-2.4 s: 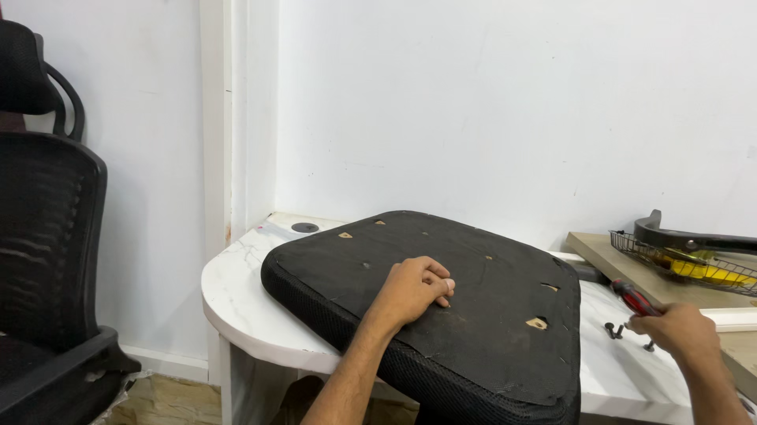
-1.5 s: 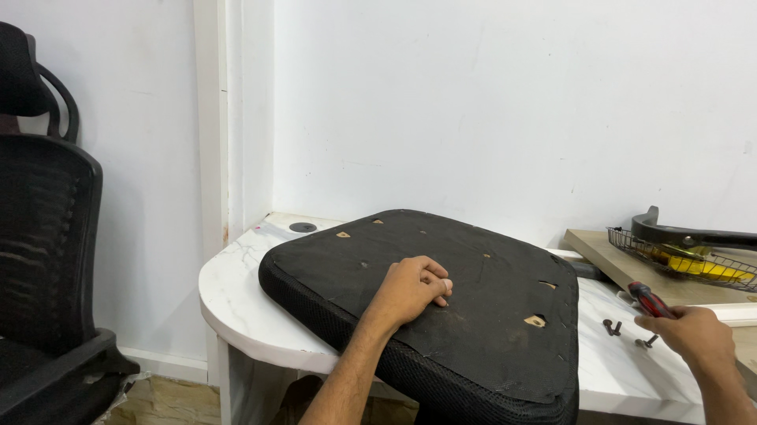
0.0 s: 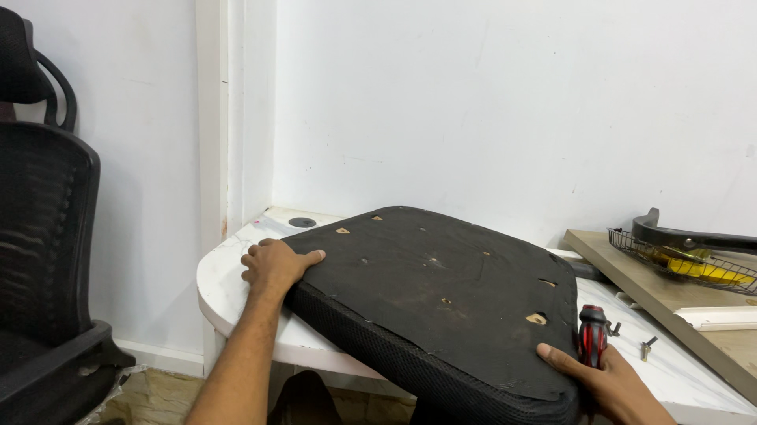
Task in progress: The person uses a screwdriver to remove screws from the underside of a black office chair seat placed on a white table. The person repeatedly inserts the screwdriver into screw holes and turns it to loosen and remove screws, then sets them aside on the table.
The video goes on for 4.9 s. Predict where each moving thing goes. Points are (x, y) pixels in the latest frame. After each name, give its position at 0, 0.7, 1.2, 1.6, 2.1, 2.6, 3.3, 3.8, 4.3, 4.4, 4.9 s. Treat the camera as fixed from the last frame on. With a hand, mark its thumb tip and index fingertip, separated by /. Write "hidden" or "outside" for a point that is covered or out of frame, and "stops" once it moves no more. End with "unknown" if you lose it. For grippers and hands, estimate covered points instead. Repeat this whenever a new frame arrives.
black office chair seat: (438, 300) (456, 305) (445, 308) stops
red and black screwdriver: (590, 357) (621, 305) (486, 238) (443, 238) (423, 229) stops
left hand: (324, 258)/(267, 248) (356, 306)/(275, 305) (398, 294)/(390, 291) (387, 288)/(388, 291) (394, 296)/(382, 293) (393, 291)/(389, 286) (392, 292)/(387, 289) (392, 290)/(388, 289) (393, 292)/(387, 288) (393, 293)/(387, 289) (384, 291)/(387, 288)
right hand: (550, 348)/(574, 364) (596, 307)/(627, 318) (487, 224)/(485, 230) (444, 216)/(447, 231) (412, 232)/(421, 230) (413, 227)/(422, 220) (419, 227)/(425, 222) (424, 227)/(424, 208) (412, 235)/(413, 225) (413, 237)/(411, 221) (426, 227)/(426, 212)

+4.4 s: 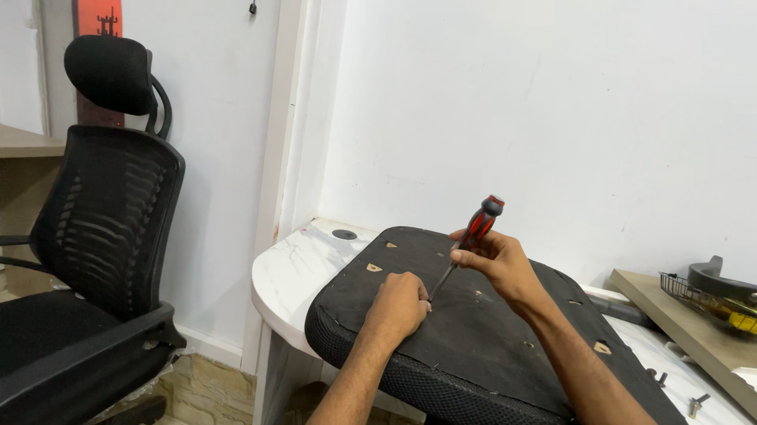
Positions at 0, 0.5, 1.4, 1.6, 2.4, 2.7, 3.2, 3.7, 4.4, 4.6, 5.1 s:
right hand: (455, 256)/(453, 241) (467, 248)/(468, 234) (466, 253)/(467, 239) (467, 253)/(470, 235) (467, 255)/(468, 241) (468, 255)/(469, 243) (468, 257)/(468, 236) (470, 254)/(468, 243) (470, 258)/(469, 246) (474, 255)/(471, 236) (472, 253)/(473, 244)

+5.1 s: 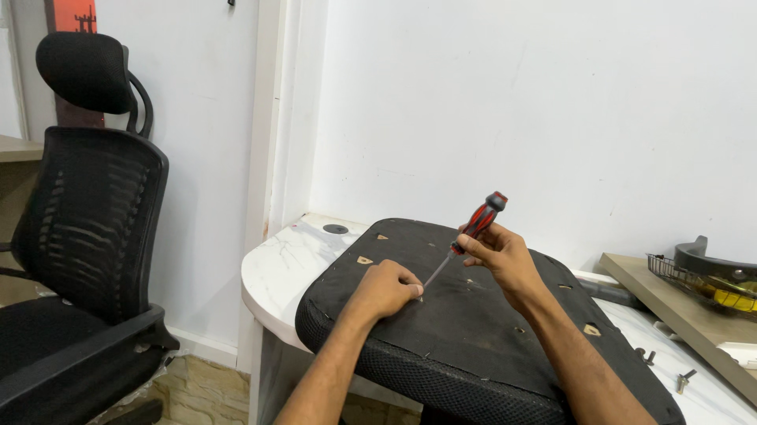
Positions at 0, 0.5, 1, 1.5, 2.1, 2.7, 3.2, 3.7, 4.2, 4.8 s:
left hand: (418, 292)/(420, 289) (417, 255)/(426, 252) (418, 299)/(417, 289) (423, 297)/(419, 291) (421, 295)/(417, 292) (405, 289)/(415, 290) (404, 292)/(413, 293) (406, 292)/(414, 292) (412, 297)/(415, 292) (407, 290)/(414, 291)

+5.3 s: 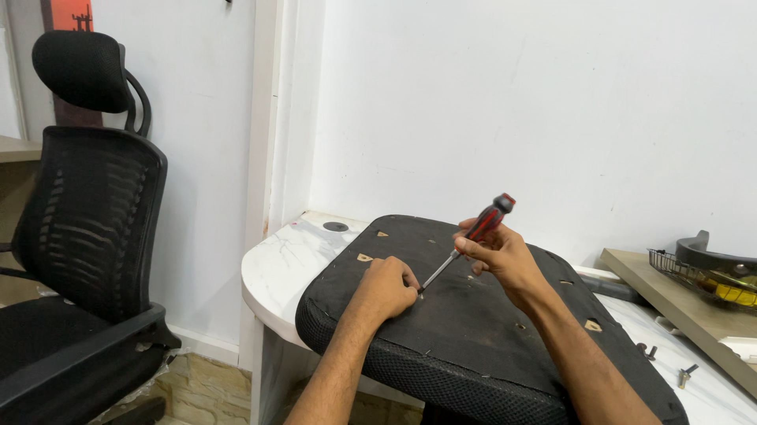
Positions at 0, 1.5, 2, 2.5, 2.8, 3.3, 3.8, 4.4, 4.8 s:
red and black screwdriver: (466, 242) (466, 242) (465, 242) (469, 244) (468, 246) (490, 236) (487, 236) (467, 237) (461, 239)
right hand: (461, 244)/(463, 232) (463, 241)/(465, 228) (465, 244)/(470, 220) (470, 241)/(475, 219) (464, 242)/(472, 231) (483, 227)/(503, 224) (477, 223)/(494, 218) (459, 227)/(476, 217) (450, 236)/(468, 222)

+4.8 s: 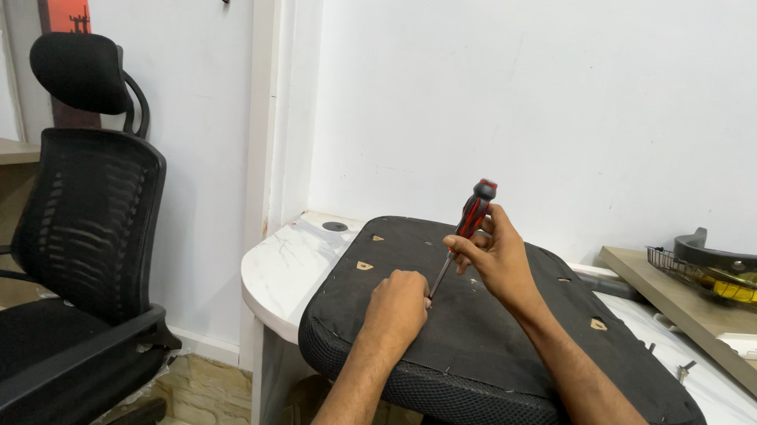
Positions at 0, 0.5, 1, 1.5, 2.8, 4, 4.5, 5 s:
right hand: (449, 235)/(467, 222) (453, 241)/(457, 225) (454, 239)/(455, 226) (457, 243)/(456, 226) (462, 246)/(460, 231) stops

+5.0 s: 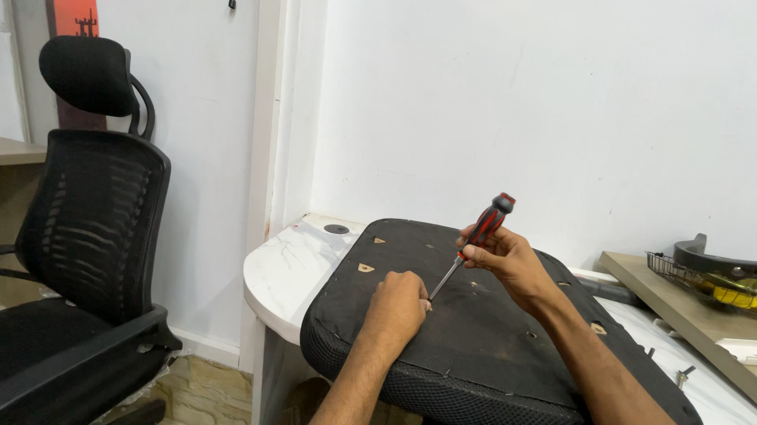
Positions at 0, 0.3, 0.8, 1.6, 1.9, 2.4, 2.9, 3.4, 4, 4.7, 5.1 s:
red and black screwdriver: (470, 247) (468, 247) (468, 246) (468, 247) (469, 248) (471, 247) (471, 249) (488, 243) stops
left hand: (430, 304)/(424, 305) (430, 304)/(424, 306) (430, 304)/(423, 305) (429, 304)/(423, 307) (430, 304)/(424, 306) (429, 305)/(424, 306) (427, 302)/(424, 303) (421, 299)/(423, 300) (437, 314)/(439, 312) (431, 309)/(433, 304) (432, 320)/(424, 307)
right hand: (467, 251)/(464, 235) (468, 252)/(464, 232) (467, 251)/(465, 234) (469, 251)/(465, 228) (469, 251)/(463, 229) (468, 246)/(462, 231) (472, 250)/(468, 232) (482, 233)/(490, 232) (476, 235)/(487, 231) stops

